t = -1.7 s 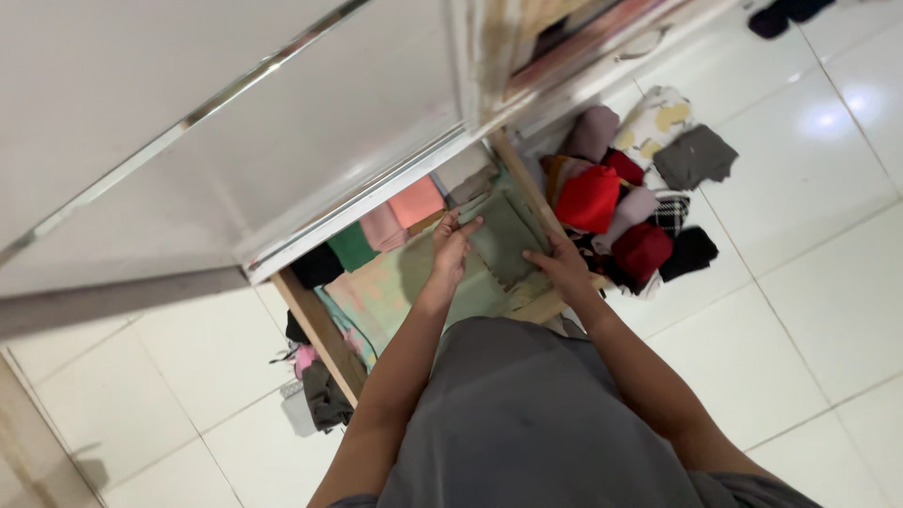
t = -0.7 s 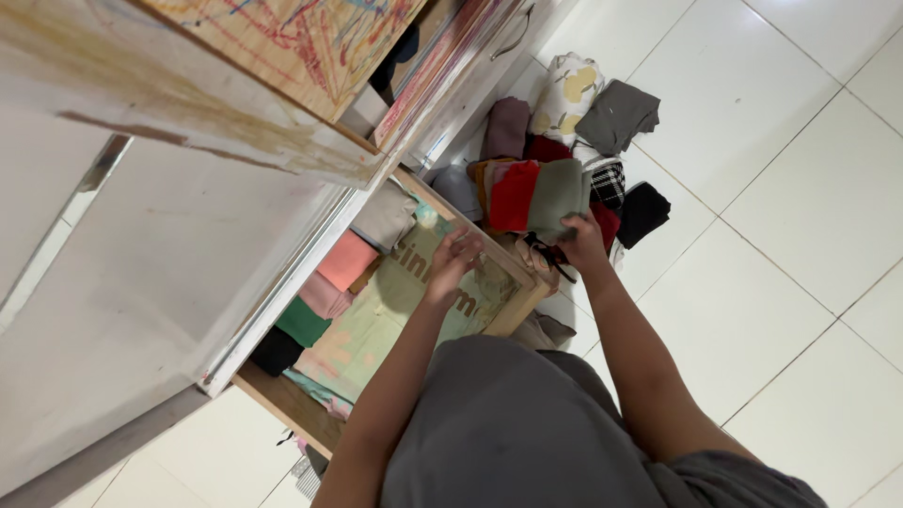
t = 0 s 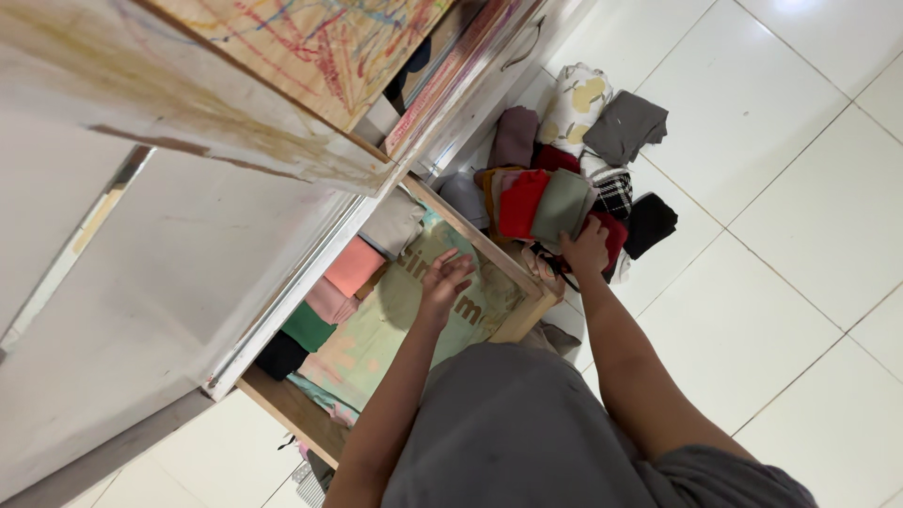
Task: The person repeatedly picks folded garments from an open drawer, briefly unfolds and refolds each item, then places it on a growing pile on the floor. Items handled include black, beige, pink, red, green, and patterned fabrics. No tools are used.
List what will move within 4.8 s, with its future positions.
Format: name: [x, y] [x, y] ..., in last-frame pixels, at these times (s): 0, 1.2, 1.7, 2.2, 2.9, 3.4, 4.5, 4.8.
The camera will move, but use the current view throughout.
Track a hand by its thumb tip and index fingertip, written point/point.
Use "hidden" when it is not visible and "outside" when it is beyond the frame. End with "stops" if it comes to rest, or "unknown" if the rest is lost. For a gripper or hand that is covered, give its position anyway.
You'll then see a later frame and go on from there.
dusty pink folded garment: [330, 301] [330, 301] [330, 301] [330, 301] [345, 314] [347, 310] [373, 344] [387, 342]
left hand: [463, 263]/[457, 250] [356, 330]/[349, 315] [343, 387]/[337, 376] [349, 408]/[346, 398] [343, 330]/[338, 323] [346, 322]/[349, 319] [380, 348]/[379, 345] [389, 350]/[385, 338]
right hand: [560, 234]/[591, 217] [446, 264]/[448, 223] [395, 327]/[383, 296] [390, 361]/[374, 336] [359, 334]/[345, 305] [355, 333]/[345, 308] [399, 357]/[397, 319] [385, 342]/[382, 323]

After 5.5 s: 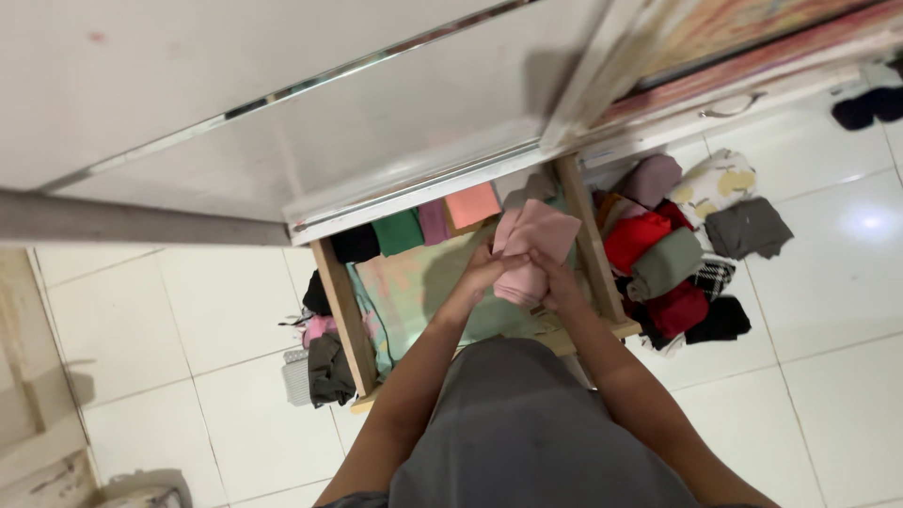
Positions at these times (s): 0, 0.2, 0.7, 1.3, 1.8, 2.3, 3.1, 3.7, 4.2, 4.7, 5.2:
dusty pink folded garment: [533, 250] [556, 251] [636, 284] [701, 314] [702, 302] [677, 298] [714, 336] stops
left hand: [527, 255]/[516, 232] [544, 258]/[545, 235] [619, 276]/[625, 252] [667, 305]/[681, 281] [649, 309]/[669, 298] [648, 297]/[663, 289] [649, 319]/[661, 299] [550, 273]/[546, 230] [460, 297]/[440, 261] [412, 337]/[395, 313] [423, 340]/[409, 318]
right hand: [534, 251]/[526, 238] [555, 251]/[559, 229] [637, 290]/[647, 269] [687, 319]/[698, 316] [700, 304]/[712, 304] [673, 293]/[694, 310] [684, 316]/[734, 334] [632, 256]/[680, 239] [538, 260]/[566, 224] [465, 284]/[467, 255] [453, 296]/[442, 263]

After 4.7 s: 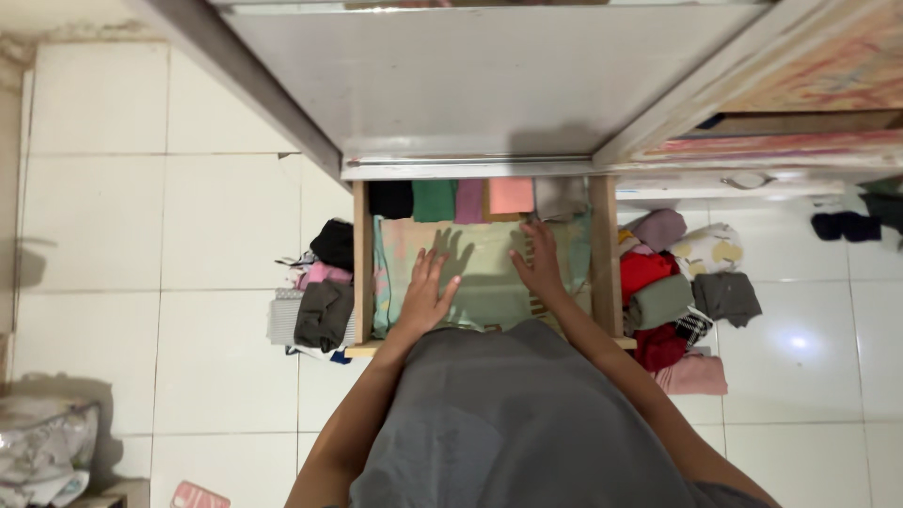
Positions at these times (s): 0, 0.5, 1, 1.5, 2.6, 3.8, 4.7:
coral folded garment: [511, 195] [511, 195] [511, 195] [511, 195] [512, 258] [678, 323] [671, 351]
left hand: [457, 280]/[444, 254] [461, 288]/[451, 266] [452, 290]/[441, 269] [451, 263]/[449, 256] [499, 264]/[501, 258] [583, 316]/[585, 303] [615, 334]/[615, 319]
right hand: [513, 252]/[524, 225] [488, 262]/[488, 228] [487, 255]/[491, 219] [498, 246]/[497, 220] [521, 268]/[522, 253] [679, 338]/[690, 331] [671, 359]/[706, 357]

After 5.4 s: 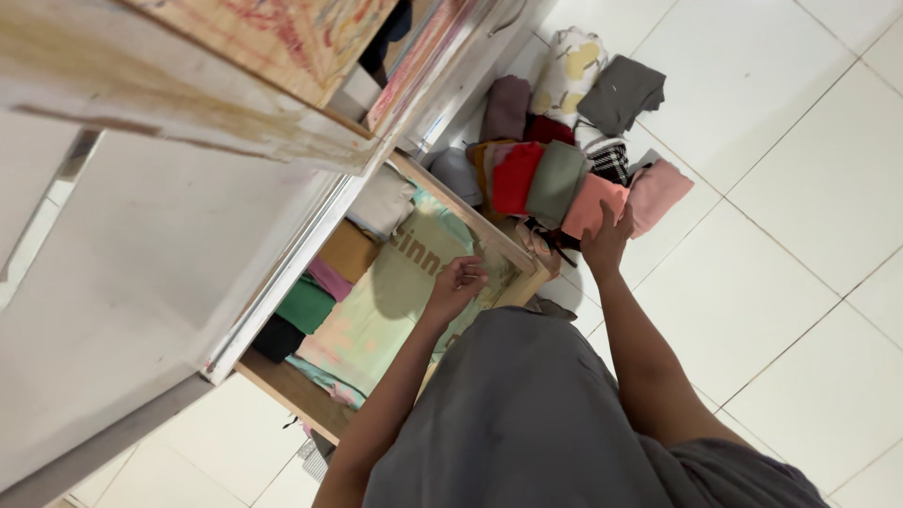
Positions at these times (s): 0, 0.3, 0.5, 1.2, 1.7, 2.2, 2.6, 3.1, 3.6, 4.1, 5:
mustard folded garment: [348, 250] [348, 250] [348, 250] [348, 250] [348, 250] [348, 250] [348, 250] [346, 251] [355, 263] [362, 307] [394, 292]
left hand: [483, 278]/[479, 260] [456, 284]/[450, 264] [436, 292]/[429, 273] [380, 345]/[370, 328] [377, 375]/[368, 361] [366, 323]/[362, 312] [342, 279]/[334, 273] [352, 257]/[330, 256] [358, 273]/[347, 265] [370, 329]/[361, 315] [389, 325]/[379, 303]
right hand: [588, 228]/[603, 198] [542, 226]/[557, 192] [504, 227]/[511, 191] [390, 301]/[371, 273] [380, 350]/[352, 336] [381, 321]/[354, 309] [372, 296]/[343, 274] [367, 285]/[340, 264] [360, 278]/[356, 257] [358, 305]/[362, 306] [409, 303]/[401, 253]

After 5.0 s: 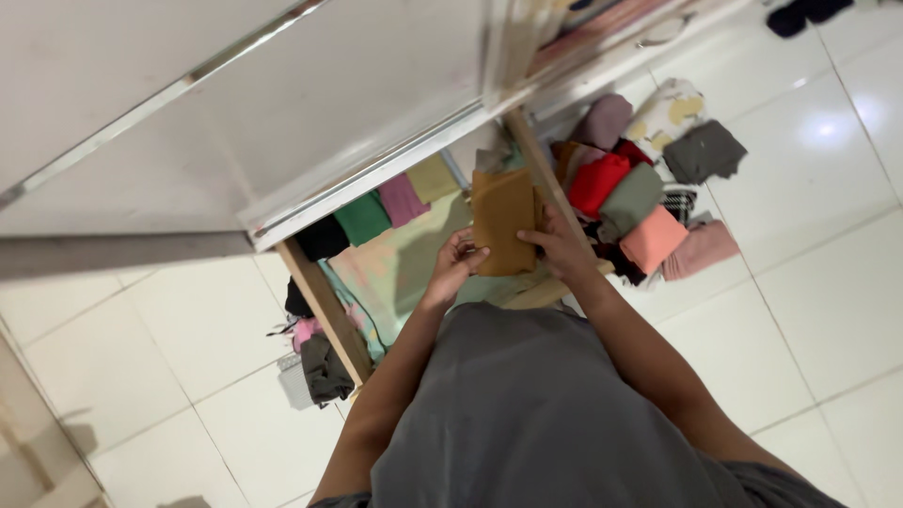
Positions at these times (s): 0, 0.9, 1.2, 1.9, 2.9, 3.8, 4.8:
mustard folded garment: [505, 222] [658, 212] [662, 204] [671, 143] [647, 146] stops
left hand: [484, 250]/[478, 230] [526, 240]/[524, 222] [541, 237]/[539, 220] [610, 202]/[616, 183] [604, 199]/[620, 178] [546, 248]/[536, 196] [443, 312]/[409, 281]
right hand: [519, 234]/[526, 190] [658, 232]/[680, 209] [664, 226]/[683, 205] [669, 161]/[691, 138] [638, 159]/[681, 147] [569, 223]/[602, 190] [465, 279]/[462, 239]

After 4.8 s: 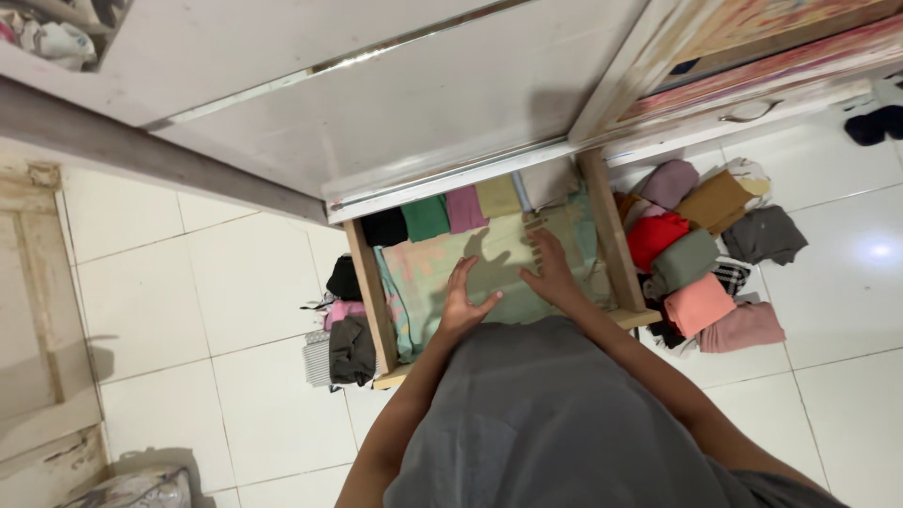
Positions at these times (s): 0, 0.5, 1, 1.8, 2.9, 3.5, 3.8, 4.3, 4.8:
light beige folded garment: [550, 182] [550, 182] [550, 182] [538, 177] [541, 239] [631, 237] [705, 255] [754, 243] [738, 204]
left hand: [498, 295]/[474, 258] [488, 258]/[482, 243] [521, 186]/[516, 180] [537, 167]/[525, 162] [533, 249]/[534, 229] [593, 237]/[592, 220] [653, 259]/[658, 239] [666, 260]/[672, 245] [675, 248]/[683, 237]
right hand: [523, 272]/[530, 234] [535, 227]/[548, 208] [542, 214]/[553, 198] [567, 219]/[570, 208] [565, 235]/[549, 235] [659, 240]/[649, 227] [734, 261]/[722, 253] [785, 246]/[776, 234] [761, 203]/[754, 204]

